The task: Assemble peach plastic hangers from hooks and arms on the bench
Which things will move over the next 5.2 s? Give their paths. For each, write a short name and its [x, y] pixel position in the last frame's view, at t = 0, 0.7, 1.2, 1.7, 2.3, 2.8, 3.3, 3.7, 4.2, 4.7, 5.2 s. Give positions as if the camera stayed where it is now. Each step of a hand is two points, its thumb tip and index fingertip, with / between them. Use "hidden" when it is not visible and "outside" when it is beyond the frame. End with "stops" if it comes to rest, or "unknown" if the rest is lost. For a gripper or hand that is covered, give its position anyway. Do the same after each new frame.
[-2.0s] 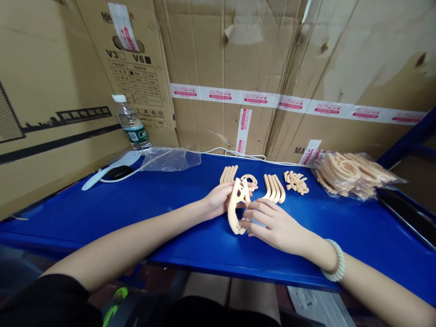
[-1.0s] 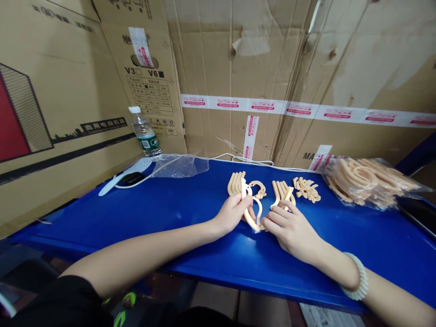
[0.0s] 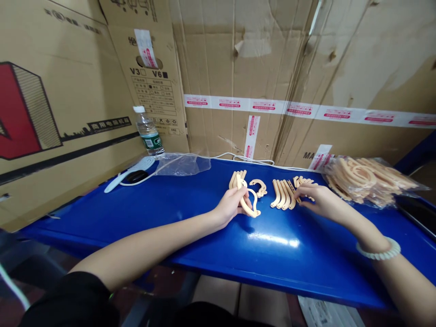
peach hanger arm: [243, 199] [244, 200] [250, 196] [251, 195] [254, 192] [254, 192] [245, 198] [244, 202] [237, 204] [232, 198] [240, 203]
peach hanger hook: [254, 195] [255, 195] [259, 197] [258, 211] [253, 222] [253, 224] [242, 223] [245, 222] [246, 220] [248, 206] [251, 192]
peach hanger arm: hidden hidden hidden hidden [257, 205] [264, 209] [280, 213] [279, 220] [277, 197] hidden hidden
left hand: [248, 186]/[248, 196] [250, 189]/[250, 195] [257, 193]/[258, 190] [256, 193]/[263, 186] [255, 194]/[260, 191] [253, 194]/[260, 190] [252, 200]/[257, 195] [253, 201]/[257, 197] [254, 195]/[250, 198] [242, 180]/[241, 190] [248, 178]/[241, 186]
right hand: [301, 202]/[295, 202] [293, 205]/[291, 205] [283, 200]/[274, 190] [269, 215]/[261, 207] [277, 205]/[269, 190] [277, 205]/[268, 195] [272, 203]/[267, 202] [265, 206]/[266, 215] [277, 200]/[277, 207] [313, 183]/[305, 185] [263, 221]/[252, 207]

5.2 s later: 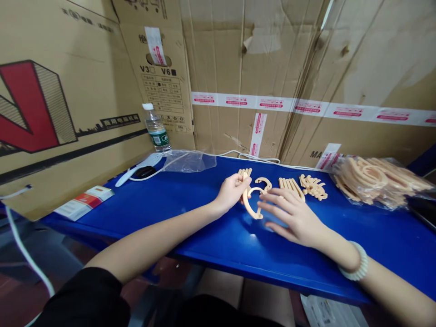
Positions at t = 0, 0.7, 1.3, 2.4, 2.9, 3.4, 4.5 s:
peach hanger arm: [247, 201] [255, 190] [259, 207] [241, 178] [236, 183] hidden hidden
peach hanger hook: [258, 190] [283, 190] hidden [283, 199] [285, 192] [267, 185] hidden
row of peach hanger arms: [245, 174] [245, 174] [245, 174] [245, 174] [244, 181] [244, 181] [236, 176]
left hand: [255, 176]/[248, 184] [246, 175]/[245, 167] [266, 211]/[260, 210] [258, 196]/[257, 199] [232, 183]/[237, 186] [245, 194]/[249, 191] [251, 200]/[249, 180]
right hand: [270, 219]/[260, 204] [274, 210]/[270, 207] [271, 216]/[270, 213] [280, 204]/[279, 203] [283, 195]/[280, 193] [271, 190]/[267, 186] [279, 197]/[279, 190]

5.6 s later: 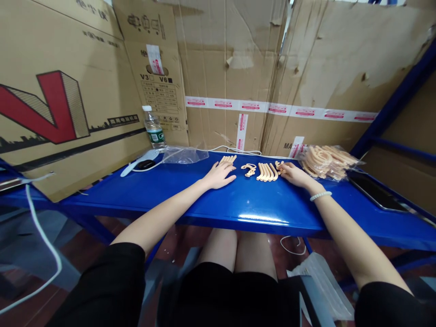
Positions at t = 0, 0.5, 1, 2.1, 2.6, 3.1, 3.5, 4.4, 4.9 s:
row of peach hanger arms: [267, 172] [267, 172] [267, 172] [267, 172] [267, 172] [267, 172] [265, 172] [264, 163] [264, 165]
pile of small peach clips: [281, 167] [289, 167] stops
left hand: [235, 176]/[236, 170] [234, 176]/[236, 171] [234, 175]/[235, 171] [234, 176]/[237, 172] [210, 200]/[219, 176] [208, 226]/[231, 214] [245, 182]/[253, 176] [251, 166]/[255, 164] [236, 171]/[240, 169]
right hand: [281, 174]/[276, 170] [288, 172]/[286, 170] [289, 173]/[286, 166] unknown

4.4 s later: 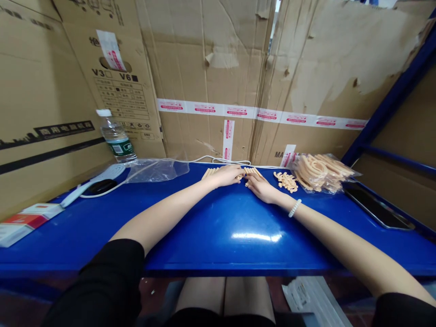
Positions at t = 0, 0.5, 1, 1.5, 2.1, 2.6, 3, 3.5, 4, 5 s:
row of peach hanger arms: [253, 175] [254, 177] [254, 177] [255, 174] [262, 173] [263, 172] [259, 167] [257, 164] [255, 160] [253, 158]
left hand: [239, 181]/[243, 177] [220, 192]/[225, 189] [213, 193]/[218, 186] [224, 203]/[222, 183] [226, 193]/[225, 176] [224, 192]/[225, 177] [221, 186]/[223, 177] [214, 184]/[217, 177] [208, 180]/[212, 173] [208, 179]/[212, 178]
right hand: [247, 185]/[242, 178] [279, 184]/[273, 173] [272, 179]/[272, 173] [247, 193]/[245, 180] [253, 191]/[255, 178] [250, 191]/[257, 177] [251, 183]/[252, 173] [257, 180]/[253, 178] [252, 176]/[246, 172] [242, 158]/[244, 164]

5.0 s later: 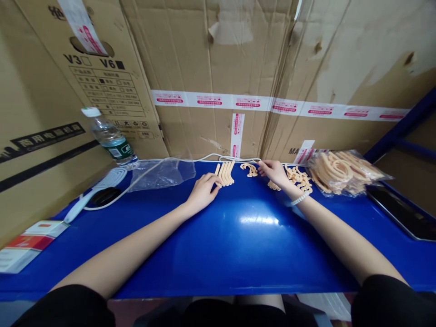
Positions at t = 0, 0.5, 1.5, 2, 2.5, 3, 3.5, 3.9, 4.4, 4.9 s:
peach hanger hook: [256, 163] [262, 180] [259, 189] [255, 189] [257, 189] [258, 191] [254, 190] [245, 187] stops
peach hanger arm: [217, 171] [215, 174] [229, 193] [228, 203] [227, 202] [227, 198] [234, 192] stops
left hand: [217, 186]/[221, 184] [217, 187]/[222, 188] [249, 207]/[239, 203] [249, 209]/[238, 210] [249, 211]/[237, 211] [249, 209]/[240, 206] [251, 210]/[243, 198] stops
right hand: [255, 162]/[257, 167] [263, 189]/[265, 183] [254, 202]/[252, 204] [252, 203]/[252, 204] [251, 204]/[252, 205] [249, 205]/[251, 205] [249, 205]/[249, 206] [267, 184]/[263, 182] [268, 184]/[264, 186] [276, 178]/[273, 179]

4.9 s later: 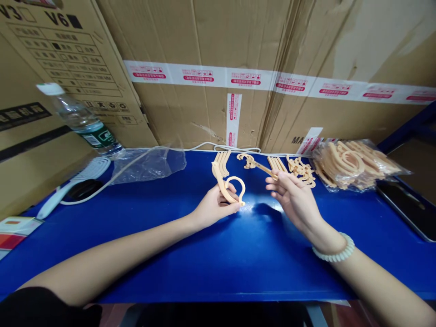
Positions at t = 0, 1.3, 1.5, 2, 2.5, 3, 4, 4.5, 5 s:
peach hanger hook: [239, 183] [237, 189] [238, 189] [239, 188] [244, 181] [242, 165] [252, 173] stops
peach hanger arm: [222, 185] [226, 185] [227, 186] [227, 186] [227, 184] [213, 177] [228, 187] stops
peach hanger arm: [268, 172] [260, 187] [260, 187] [259, 188] [262, 186] [261, 189] [271, 191] stops
left hand: [245, 207]/[233, 192] [241, 211]/[234, 196] [241, 210]/[234, 197] [242, 210]/[234, 196] [243, 209]/[234, 194] [222, 180]/[216, 176] [216, 185]/[216, 187] [216, 185]/[215, 184] [219, 186]/[217, 181]
right hand: [276, 172]/[272, 173] [244, 205]/[245, 201] [244, 205]/[245, 201] [243, 206]/[245, 202] [243, 205]/[248, 202] [272, 190]/[272, 189] [288, 191]/[286, 194] [286, 192]/[285, 192] [295, 192]/[291, 189]

